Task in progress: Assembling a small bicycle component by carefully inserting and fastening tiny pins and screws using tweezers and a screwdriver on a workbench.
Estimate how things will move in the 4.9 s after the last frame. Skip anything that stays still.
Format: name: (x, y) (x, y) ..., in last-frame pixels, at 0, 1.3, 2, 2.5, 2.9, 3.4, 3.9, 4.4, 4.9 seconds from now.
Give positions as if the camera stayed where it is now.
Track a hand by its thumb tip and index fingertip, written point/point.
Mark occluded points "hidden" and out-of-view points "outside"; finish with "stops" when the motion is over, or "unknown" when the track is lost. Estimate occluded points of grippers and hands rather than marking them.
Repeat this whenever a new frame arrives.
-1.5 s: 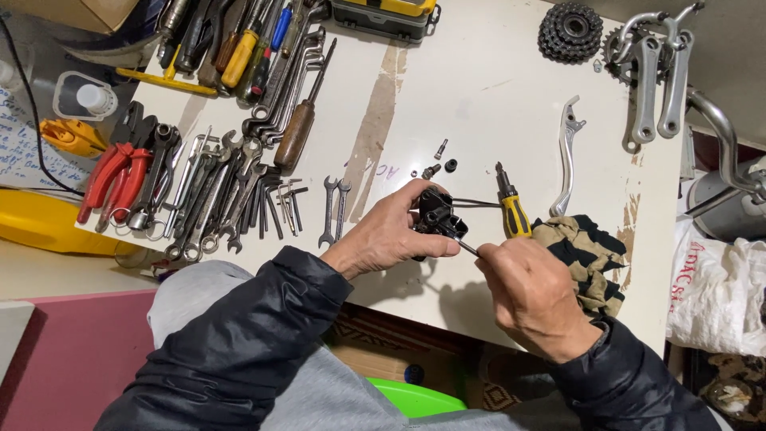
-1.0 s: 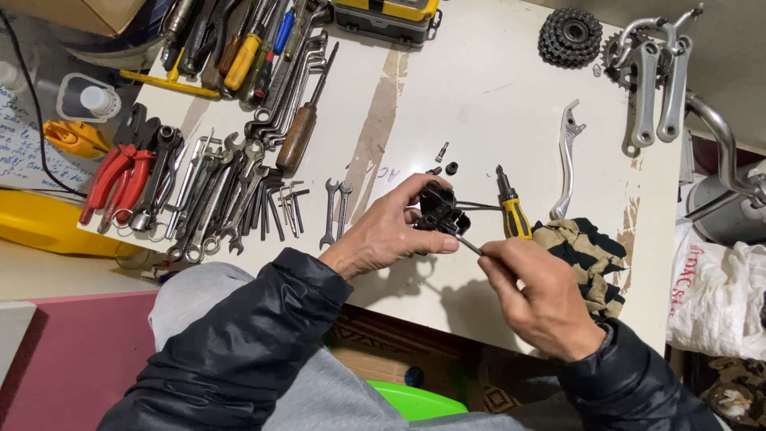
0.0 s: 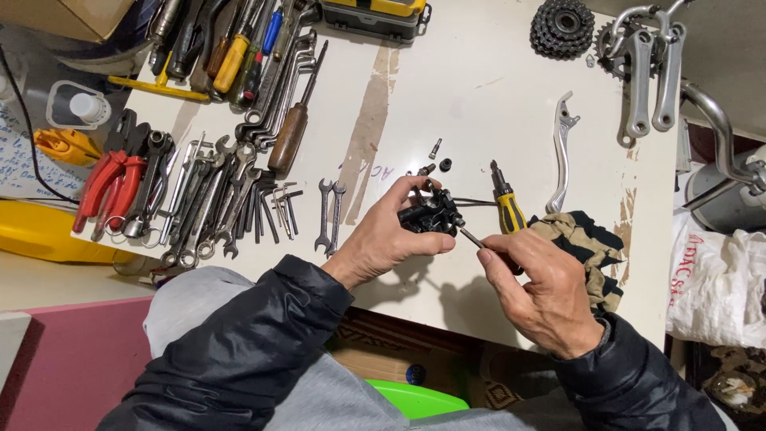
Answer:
black brake master cylinder: (431, 215) (429, 214) (428, 214) (430, 218) (430, 216) (428, 216) (418, 214) (414, 210) (414, 208)
metal hex key: (480, 244) (476, 242) (476, 245) (474, 247) (477, 251) (470, 246) (465, 241) (473, 243) (468, 236)
left hand: (451, 249)/(436, 189) (449, 245)/(430, 185) (450, 249)/(435, 183) (445, 251)/(438, 188) (446, 248)/(433, 188) (447, 251)/(433, 182) (444, 235)/(424, 185) (444, 234)/(418, 180) (443, 234)/(416, 183)
right hand: (484, 249)/(478, 249) (485, 243)/(460, 251) (478, 252)/(471, 249) (483, 250)/(467, 252) (483, 246)/(458, 250) (475, 251)/(463, 249) (460, 292)/(462, 232) (498, 242)/(475, 240) (480, 256)/(472, 238)

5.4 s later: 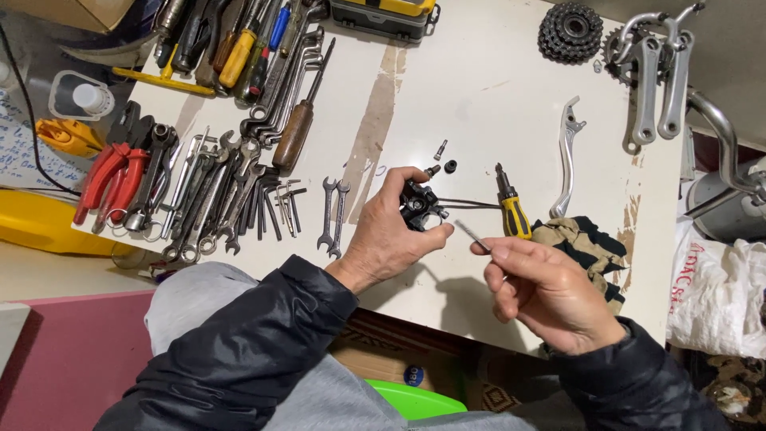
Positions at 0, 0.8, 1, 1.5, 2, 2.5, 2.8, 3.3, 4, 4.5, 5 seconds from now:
left hand: (447, 230)/(421, 176) (451, 236)/(428, 180) (450, 238)/(428, 180) (451, 232)/(426, 174) (454, 236)/(433, 182) (452, 239)/(434, 178) (456, 241)/(437, 180) (453, 237)/(432, 177) (448, 241)/(431, 185) (457, 242)/(437, 180) (457, 238)/(432, 178)
right hand: (499, 252)/(474, 247) (485, 248)/(481, 244) (488, 247)/(480, 241) (489, 256)/(469, 251) (483, 253)/(483, 240) (485, 253)/(475, 250) (491, 255)/(466, 256) (486, 248)/(478, 245) (482, 245)/(479, 239) (493, 251)/(469, 255) (482, 247)/(478, 238)

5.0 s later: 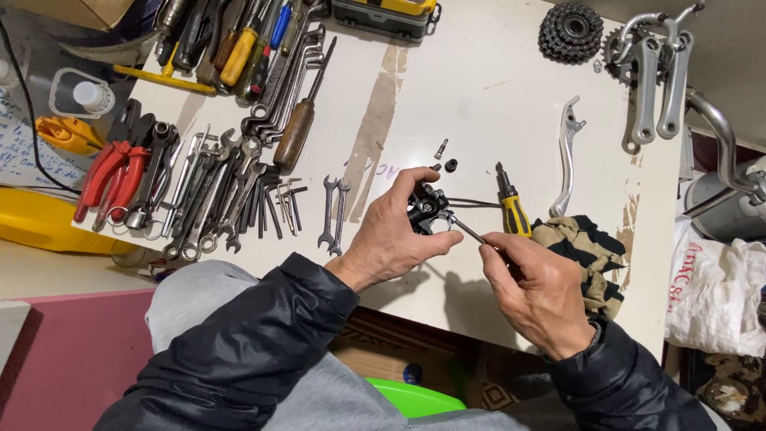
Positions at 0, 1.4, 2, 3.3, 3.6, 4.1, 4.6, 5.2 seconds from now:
right hand: (481, 245)/(477, 237) (490, 249)/(474, 253) (480, 247)/(479, 242) (488, 242)/(482, 241) (480, 247)/(478, 245) (478, 257)/(478, 243) (483, 253)/(465, 252) (493, 245)/(475, 231)

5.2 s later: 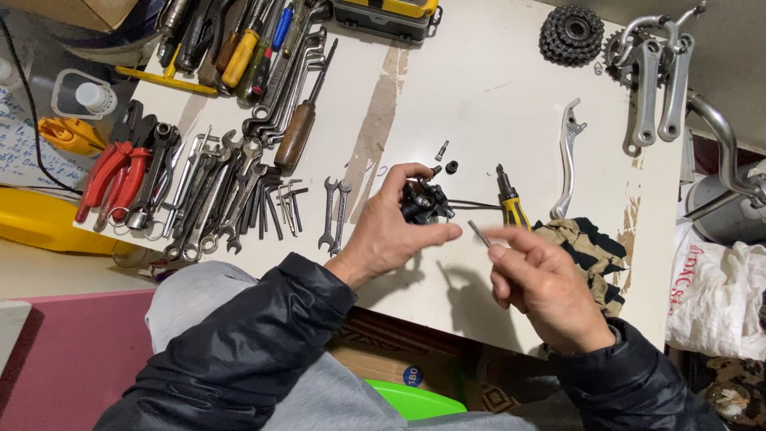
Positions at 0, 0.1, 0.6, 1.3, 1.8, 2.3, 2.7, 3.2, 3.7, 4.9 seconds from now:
black brake master cylinder: (424, 204) (421, 215) (414, 219) (418, 221) (420, 237) (421, 246) (422, 251) (421, 255) (422, 249) (424, 264)
metal hex key: (483, 238) (497, 233) (498, 238) (479, 247) (476, 235) (468, 242) (459, 250) (461, 257) (456, 245) (447, 247)
left hand: (452, 227)/(425, 167) (452, 213)/(426, 176) (414, 164)/(429, 193) (424, 170)/(439, 191) (438, 185)/(441, 216) (443, 200)/(445, 232) (445, 209)/(447, 236) (444, 220)/(449, 236) (436, 213)/(436, 223) (454, 228)/(448, 246)
right hand: (493, 248)/(474, 233) (508, 241)/(492, 212) (491, 259)/(481, 229) (483, 254)/(471, 241) (479, 237)/(475, 230) (470, 245)/(466, 243) (468, 247)/(462, 250) (468, 253)/(459, 258) (463, 246)/(457, 246) (457, 250)/(451, 250)

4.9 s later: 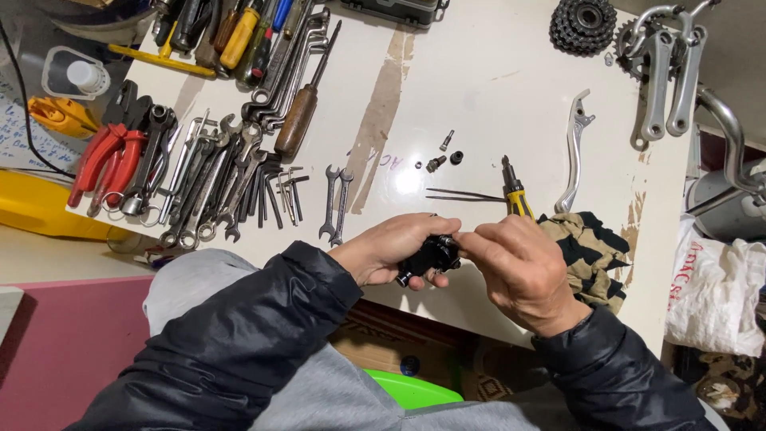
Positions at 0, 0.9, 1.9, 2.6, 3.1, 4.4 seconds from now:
black brake master cylinder: (429, 257) (432, 253) (433, 231) (432, 251) (430, 254) (436, 230)
metal hex key: (454, 241) (461, 238) (473, 222) (462, 235) (460, 240) (468, 223)
left hand: (460, 221)/(454, 239) (456, 216)/(454, 230) (451, 196)/(446, 202) (452, 215)/(447, 226) (453, 220)/(447, 230) (455, 196)/(455, 198)
right hand: (464, 244)/(457, 244) (467, 243)/(458, 242) (484, 225)/(469, 239) (466, 238)/(465, 240) (467, 236)/(465, 242) (463, 224)/(468, 221)

